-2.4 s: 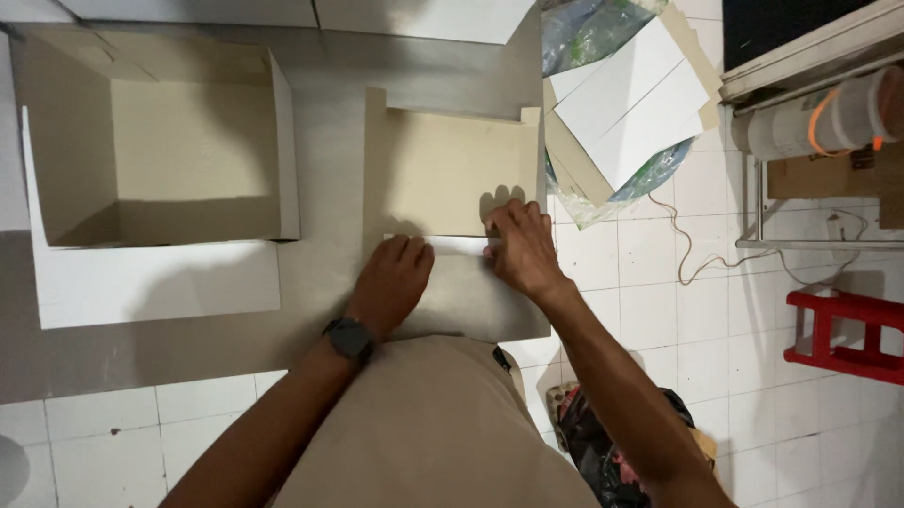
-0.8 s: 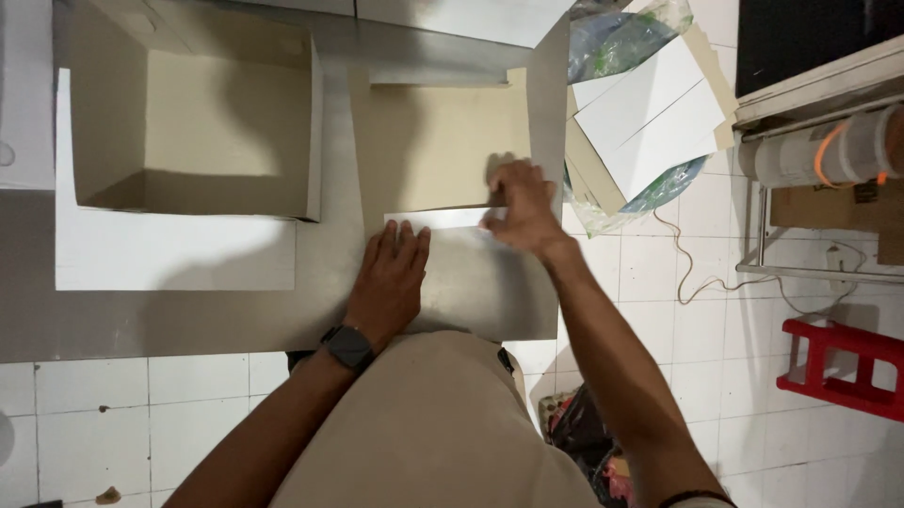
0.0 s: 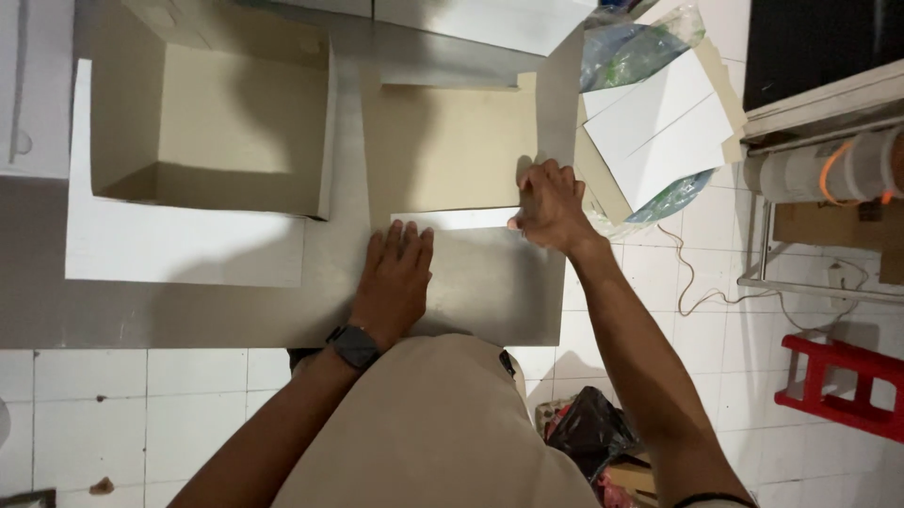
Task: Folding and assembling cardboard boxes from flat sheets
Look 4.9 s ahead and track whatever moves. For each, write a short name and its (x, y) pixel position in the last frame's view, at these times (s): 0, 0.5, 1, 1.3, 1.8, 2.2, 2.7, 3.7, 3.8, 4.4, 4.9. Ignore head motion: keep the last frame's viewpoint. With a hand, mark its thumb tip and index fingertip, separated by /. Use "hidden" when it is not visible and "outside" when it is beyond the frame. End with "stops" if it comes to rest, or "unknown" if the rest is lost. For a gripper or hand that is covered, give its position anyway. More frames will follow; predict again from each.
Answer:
tan cardboard lid sheet: (452, 152) (454, 170) (443, 219) (437, 224) (440, 217) (442, 223) (482, 202) (502, 241) (502, 242) (502, 236) (498, 234)
left hand: (429, 269)/(429, 232) (461, 257)/(462, 227) (501, 267)/(491, 260) (487, 231)/(471, 151) (480, 221)/(470, 161) (412, 274)/(408, 249) (405, 254)/(386, 205) (428, 302)/(431, 275) (428, 302)/(431, 276) (432, 301)/(430, 275) (419, 312)/(426, 281)
right hand: (514, 228)/(519, 191) (536, 201)/(546, 184) (513, 207)/(522, 199) (509, 208)/(507, 190) (519, 203)/(527, 178) (481, 303)/(481, 283) (555, 251)/(576, 228) (541, 323)/(567, 323) (542, 324)/(572, 321) (544, 322)/(553, 319) (530, 329)/(544, 317)

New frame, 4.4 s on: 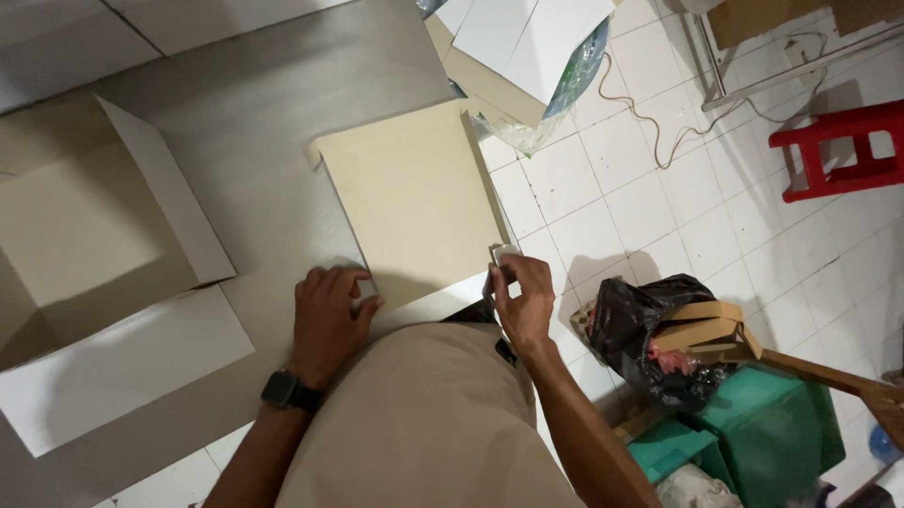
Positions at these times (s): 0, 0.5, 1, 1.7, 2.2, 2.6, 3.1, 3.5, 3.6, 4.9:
tan cardboard lid sheet: (412, 206) (408, 205) (402, 197) (390, 161) (370, 168) (370, 169) (396, 187) (368, 216) (361, 218) (361, 212)
left hand: (381, 299)/(367, 277) (374, 317)/(364, 285) (370, 318)/(368, 299) (382, 241)/(371, 246) (385, 253)/(372, 265) (387, 263)/(383, 261) (391, 283)/(389, 286) (411, 261)/(408, 230) (422, 230)/(421, 173) (425, 224)/(434, 162)
right hand: (494, 265)/(499, 258) (486, 277)/(493, 259) (504, 235)/(509, 225) (412, 295)/(417, 256) (431, 257)/(436, 262) (428, 262)/(437, 245) (481, 229)/(492, 220) (453, 232)/(460, 218) (447, 232)/(454, 217) (445, 197)/(455, 184)

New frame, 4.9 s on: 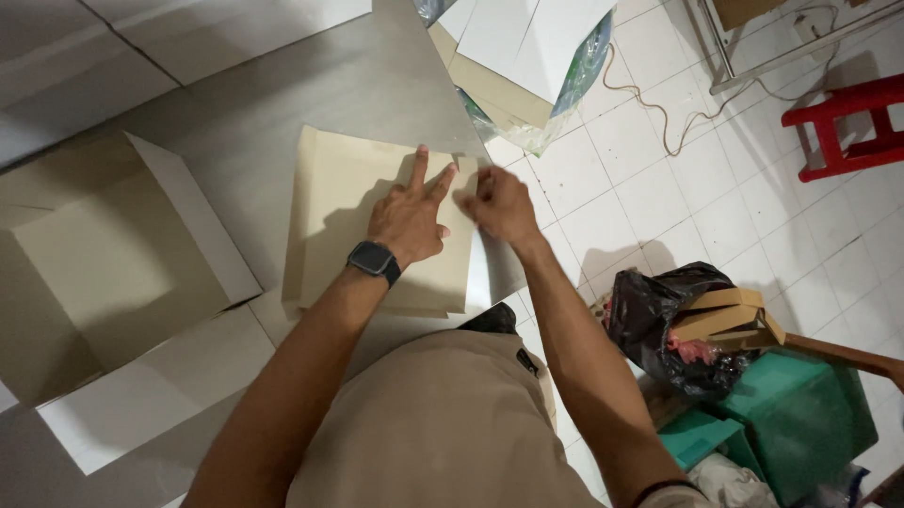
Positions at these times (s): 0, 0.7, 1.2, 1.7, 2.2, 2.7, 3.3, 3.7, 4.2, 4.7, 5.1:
tan cardboard lid sheet: (381, 223) (383, 232) (383, 229) (381, 233) (382, 232) (372, 226) (368, 228) (366, 225) (366, 220) (364, 223) (360, 226)
left hand: (444, 231)/(450, 170) (443, 324)/(451, 232) (441, 331)/(451, 237) (454, 324)/(454, 227) (458, 327)/(448, 238) (447, 282)/(449, 233) (449, 284)/(437, 215) (444, 305)/(431, 270) (425, 302)/(427, 267) (428, 296)/(431, 265) (428, 299)/(430, 225)
right hand: (462, 203)/(471, 190) (450, 308)/(473, 240) (455, 287)/(458, 251) (446, 275)/(476, 216) (453, 230)/(475, 184) (411, 222)/(446, 185) (413, 204)/(435, 182) (416, 197)/(434, 181) (402, 203)/(430, 182) (423, 206)/(451, 167) (435, 200)/(441, 160)

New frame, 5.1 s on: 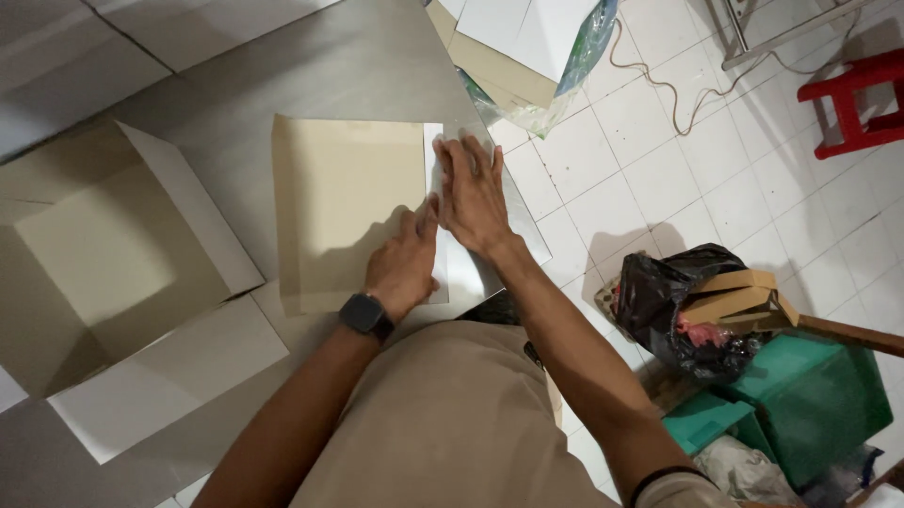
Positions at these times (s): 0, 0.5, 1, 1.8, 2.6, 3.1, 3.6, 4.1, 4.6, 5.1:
tan cardboard lid sheet: (362, 213) (359, 212) (359, 212) (359, 211) (359, 223) (359, 223) (359, 223) (375, 217) (383, 208) (392, 208)
left hand: (433, 286)/(433, 211) (436, 273)/(430, 200) (434, 262)/(431, 202) (431, 258)/(430, 199) (425, 236)/(410, 186) unknown
right hand: (438, 185)/(442, 143) (450, 194)/(448, 170) (449, 222)/(452, 203) (450, 281)/(451, 262) (482, 302)/(498, 265) (678, 77)/(682, 20) (409, 224)/(439, 219) (476, 224)/(462, 215) (488, 288)/(466, 270) (485, 262)/(480, 261)

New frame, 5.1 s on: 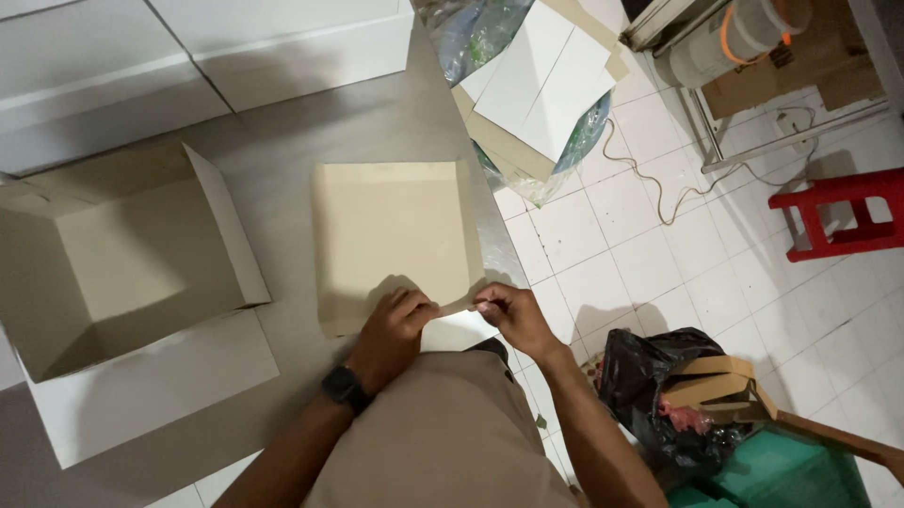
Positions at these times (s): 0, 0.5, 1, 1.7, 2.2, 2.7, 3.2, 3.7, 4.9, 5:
tan cardboard lid sheet: (397, 244) (389, 240) (387, 242) (378, 240) (377, 241) (379, 243) (380, 244) (359, 277) (499, 199) (499, 199)
left hand: (430, 312)/(436, 318) (446, 314)/(442, 309) (458, 294)/(456, 300) (454, 297)/(454, 300) (454, 297)/(454, 299) (460, 299)/(456, 307) (456, 304)/(454, 310) (452, 312)/(450, 308) (438, 308)/(445, 286) (434, 300)/(436, 282)
right hand: (475, 304)/(471, 302) (463, 303)/(467, 296) (469, 308)/(481, 285) (466, 308)/(484, 293) (464, 308)/(482, 292) (463, 310)/(483, 295) (458, 316)/(464, 298) (461, 304)/(456, 306) (560, 279)/(574, 271) (541, 275)/(556, 259)

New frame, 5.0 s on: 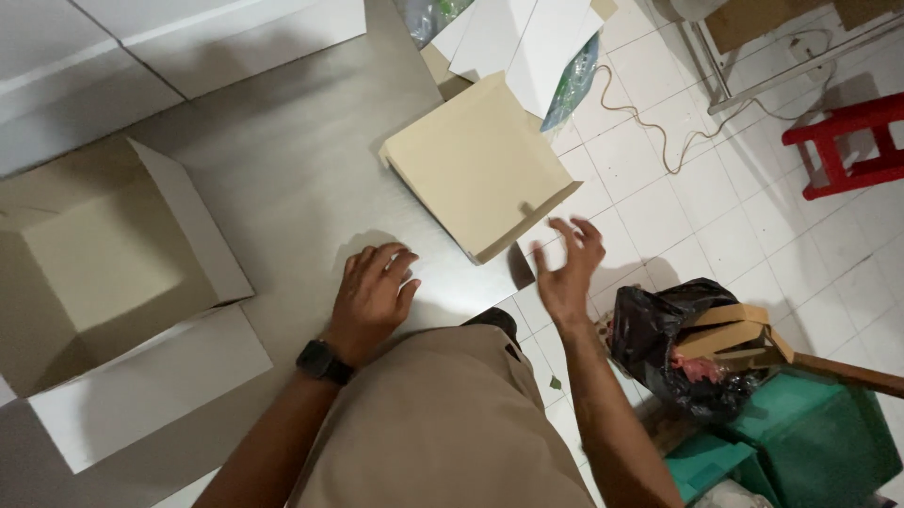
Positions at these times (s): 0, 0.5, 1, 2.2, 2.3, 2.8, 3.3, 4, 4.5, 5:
tan cardboard lid sheet: (479, 167) (329, 214) (330, 192) (354, 175) (346, 174) (345, 174) (345, 174) (348, 180) (331, 197) (376, 173)
left hand: (418, 281)/(418, 262) (420, 271)/(407, 241) (391, 271)/(402, 261) (397, 269)/(392, 273) (398, 268)/(394, 272) (400, 269)/(395, 268) (401, 267)/(396, 266) (407, 275)/(403, 263) (401, 287)/(399, 267) (396, 274)/(390, 276)
right hand: (530, 243)/(544, 224) (424, 275)/(416, 255) (468, 259)/(470, 250) (413, 267)/(428, 252) (413, 266)/(429, 250) (409, 270)/(429, 248) (408, 269)/(429, 251) (410, 268)/(424, 251) (414, 243)/(418, 229) (437, 261)/(431, 248)

